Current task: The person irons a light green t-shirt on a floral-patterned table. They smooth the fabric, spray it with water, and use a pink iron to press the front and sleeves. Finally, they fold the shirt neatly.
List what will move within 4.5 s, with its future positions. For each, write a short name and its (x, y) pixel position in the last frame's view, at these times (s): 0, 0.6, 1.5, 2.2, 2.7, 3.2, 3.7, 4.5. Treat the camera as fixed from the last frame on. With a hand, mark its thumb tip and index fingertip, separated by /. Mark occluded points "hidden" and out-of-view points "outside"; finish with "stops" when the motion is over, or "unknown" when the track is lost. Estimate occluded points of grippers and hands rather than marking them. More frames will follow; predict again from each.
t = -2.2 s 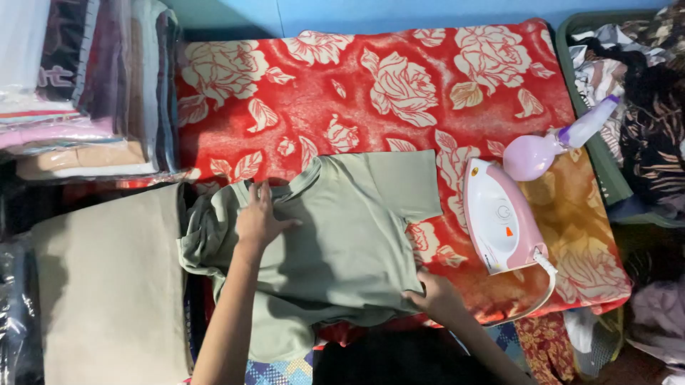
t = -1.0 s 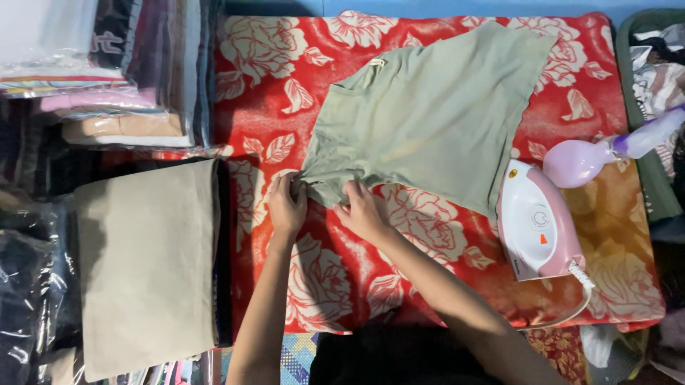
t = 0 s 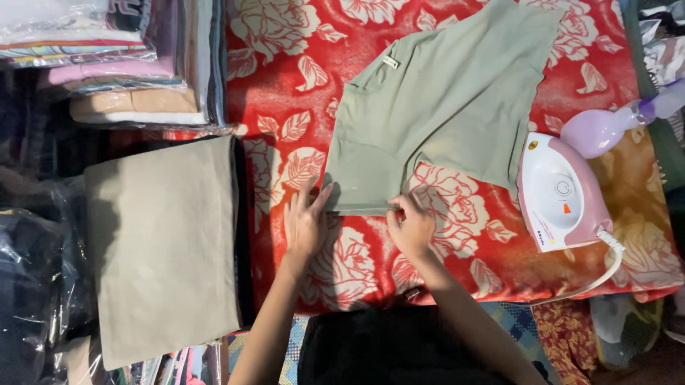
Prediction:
pink and white iron: (562, 192) (562, 192) (562, 192) (551, 237) (549, 243) (555, 247) (555, 247) (520, 236)
left hand: (322, 212)/(331, 186) (382, 176)/(380, 150) (396, 208)/(368, 167) (356, 207)/(331, 182) (410, 188)/(378, 151) (388, 191)/(395, 161) (402, 194)/(400, 166) (405, 202)/(409, 171)
right hand: (391, 208)/(391, 204) (406, 171)/(416, 175) (467, 175)/(482, 160) (561, 239)/(565, 205) (522, 231)/(536, 209) (425, 175)/(429, 186) (415, 173)/(418, 172) (506, 231)/(513, 199)

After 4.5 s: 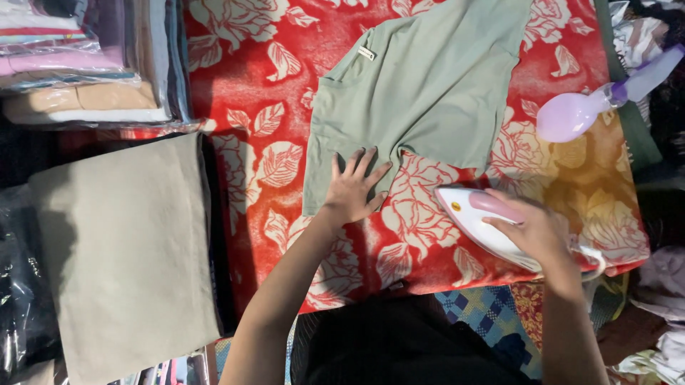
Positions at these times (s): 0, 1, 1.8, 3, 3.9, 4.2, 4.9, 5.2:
pink and white iron: (501, 227) (449, 208) (354, 177) (353, 198) (355, 214) (337, 213) (353, 185) (350, 184)
left hand: (386, 195)/(390, 163) (374, 199)/(340, 162) (358, 230)/(320, 201) (334, 237)/(288, 220) (291, 224)/(265, 210) (282, 227)/(260, 213) (339, 234)/(320, 203) (338, 234)/(320, 204)
right hand: (487, 222)/(493, 190) (440, 206)/(436, 181) (332, 158)/(333, 141) (333, 206)/(330, 191) (337, 225)/(328, 206) (311, 224)/(302, 201) (334, 163)/(340, 140) (331, 160)/(338, 138)

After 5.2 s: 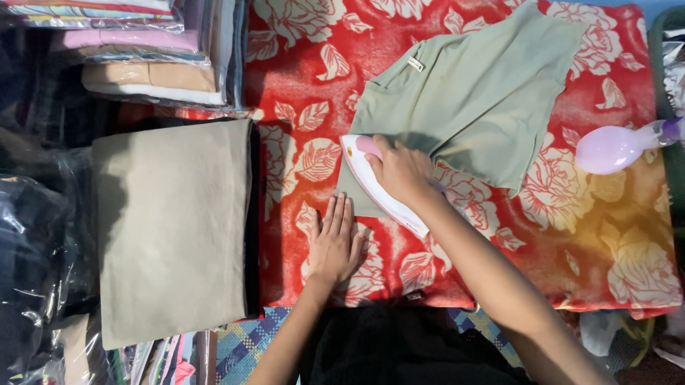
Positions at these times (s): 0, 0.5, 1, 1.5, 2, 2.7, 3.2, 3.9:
light green t-shirt: (464, 104) (464, 104) (464, 104) (464, 104) (464, 104) (464, 104) (471, 104) (517, 144)
pink and white iron: (389, 182) (391, 181) (389, 198) (389, 212) (398, 186) (401, 195) (510, 222) (666, 257)
left hand: (365, 232)/(350, 200) (364, 232)/(349, 200) (337, 222)/(313, 197) (330, 219)/(311, 200) (348, 222)/(342, 205) (330, 216)/(322, 205) (342, 160)/(338, 159) (494, 247)/(497, 249)
right hand: (368, 159)/(376, 139) (371, 156)/(382, 139) (365, 184)/(363, 164) (369, 219)/(359, 195) (377, 166)/(389, 148) (381, 175)/(388, 155) (494, 213)/(489, 189) (488, 223)/(490, 204)

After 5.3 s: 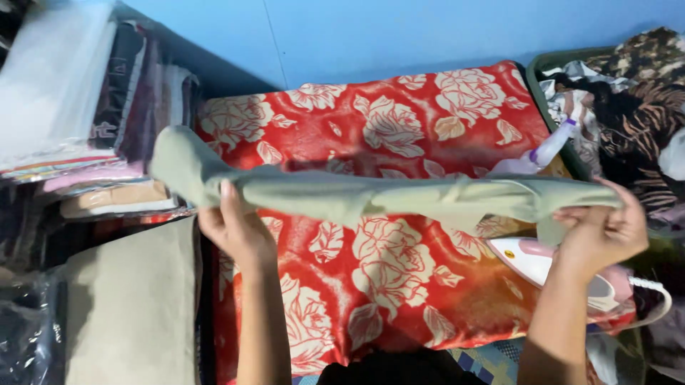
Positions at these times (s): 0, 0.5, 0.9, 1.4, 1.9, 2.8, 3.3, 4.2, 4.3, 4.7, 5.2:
light green t-shirt: (391, 198) (398, 246) (347, 168) (337, 163) (341, 164) (353, 220) (360, 229) (358, 228) (359, 226) (356, 223) (355, 216)
pink and white iron: (562, 271) (562, 271) (562, 271) (558, 252) (572, 266) stops
left hand: (222, 188)/(222, 183) (131, 202)/(164, 241) (272, 191)/(257, 191) (258, 232)/(248, 235) (266, 234)/(258, 238) (267, 294)/(254, 295) (298, 202)/(278, 183) (305, 180)/(285, 163) (332, 203)/(313, 182) (297, 253)/(270, 237) (307, 250)/(284, 230)

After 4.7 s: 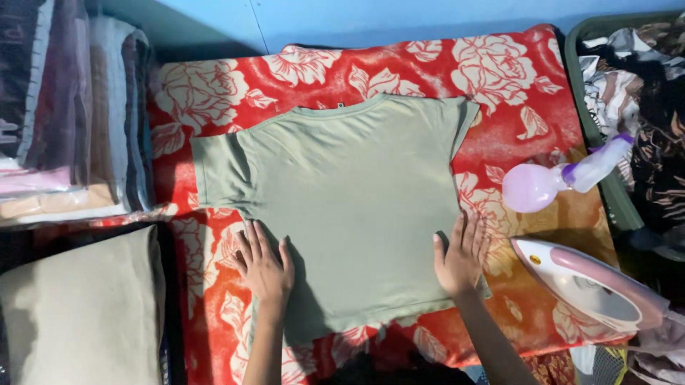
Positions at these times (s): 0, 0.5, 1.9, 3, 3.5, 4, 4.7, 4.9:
purple spray bottle: (553, 180) (553, 180) outside (497, 337) (435, 380) outside (526, 373) (504, 358)
left hand: (287, 243)/(257, 224) (297, 247)/(272, 223) (199, 299)/(200, 279) (208, 291)/(210, 282) (203, 296)/(205, 282) stops
right hand: (430, 241)/(456, 216) (533, 163)/(619, 181) (437, 382)/(430, 345) (478, 316)/(475, 309) (415, 368)/(406, 367) outside/(434, 384) (507, 356)/(495, 331) (480, 337)/(474, 328)

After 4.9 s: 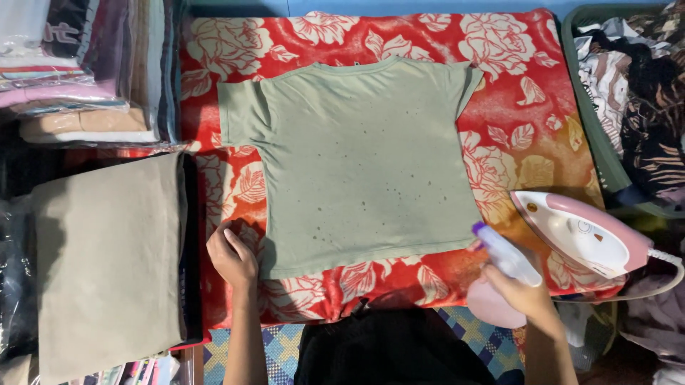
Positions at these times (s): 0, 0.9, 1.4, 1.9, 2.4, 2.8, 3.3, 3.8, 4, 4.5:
pink and white iron: (581, 232) (581, 232) (581, 232) (571, 234) (513, 212) (332, 199) (311, 174) (313, 169) (311, 163) (318, 179)
purple spray bottle: (503, 280) (493, 217) (539, 135) (534, 125) stops
left hand: (226, 231)/(230, 223) (229, 231)/(229, 226) (236, 235)/(229, 232) (241, 234)/(231, 235) (265, 243)/(256, 247) (271, 241)/(262, 249) (270, 242)/(262, 248) (270, 242)/(262, 249) (271, 244)/(264, 252) (269, 256)/(262, 261)
right hand: (482, 263)/(476, 254) (472, 188)/(469, 185) (548, 106)/(573, 95) (559, 194)/(577, 206) (514, 167)/(531, 174) (297, 190)/(329, 179) (275, 164)/(312, 151) (277, 157)/(316, 146) (272, 148)/(313, 136) (284, 174)/(305, 156)

